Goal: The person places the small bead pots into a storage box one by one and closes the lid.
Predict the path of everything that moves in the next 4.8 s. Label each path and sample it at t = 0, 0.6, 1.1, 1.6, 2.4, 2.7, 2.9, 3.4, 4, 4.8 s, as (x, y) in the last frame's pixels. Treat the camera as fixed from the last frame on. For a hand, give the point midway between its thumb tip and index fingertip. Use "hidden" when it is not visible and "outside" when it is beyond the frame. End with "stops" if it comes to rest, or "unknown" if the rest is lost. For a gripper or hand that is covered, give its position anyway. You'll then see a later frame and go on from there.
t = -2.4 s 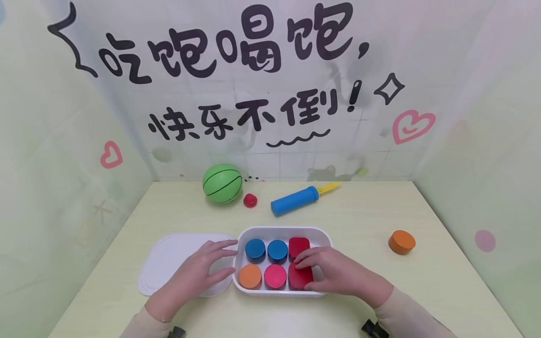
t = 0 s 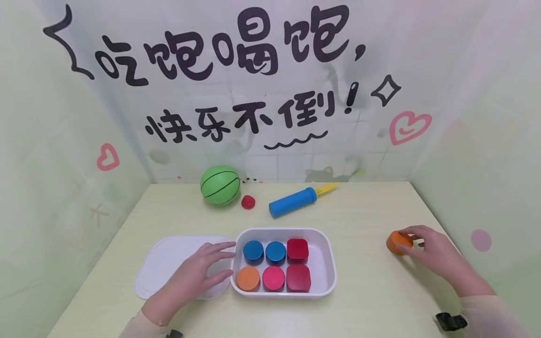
orange round bead pot: (399, 242) (398, 243) (376, 242) (343, 245) (321, 259) (320, 261) (320, 262) (319, 266) stops
right hand: (401, 242) (400, 245) (378, 244) (347, 251) (321, 266) (321, 269) (320, 269) (318, 272) (319, 268) (332, 259)

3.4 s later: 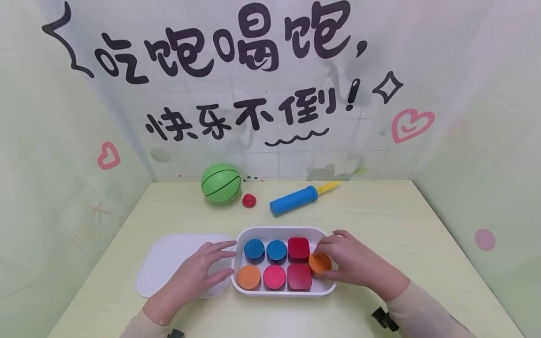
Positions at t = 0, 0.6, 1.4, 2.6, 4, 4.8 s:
left hand: (235, 266) (235, 265) (235, 265) (173, 252) (148, 257) (147, 253)
right hand: (319, 270) (320, 266) (333, 257) stops

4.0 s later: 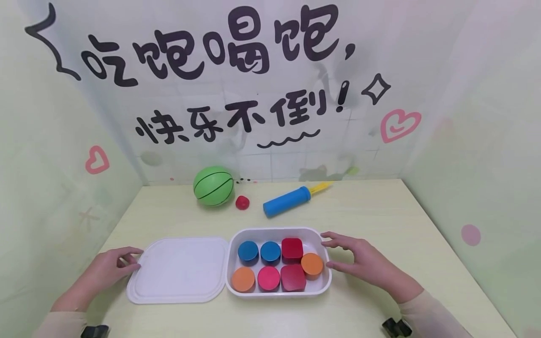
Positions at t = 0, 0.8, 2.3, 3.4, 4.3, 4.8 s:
white storage box lid: (179, 269) (178, 269) (186, 242) (261, 255) (277, 260) (280, 254)
left hand: (140, 262) (138, 258) (138, 233) (208, 237) (223, 243) (222, 245)
right hand: (325, 256) (326, 257) (326, 257) (325, 257) (338, 260) (343, 251)

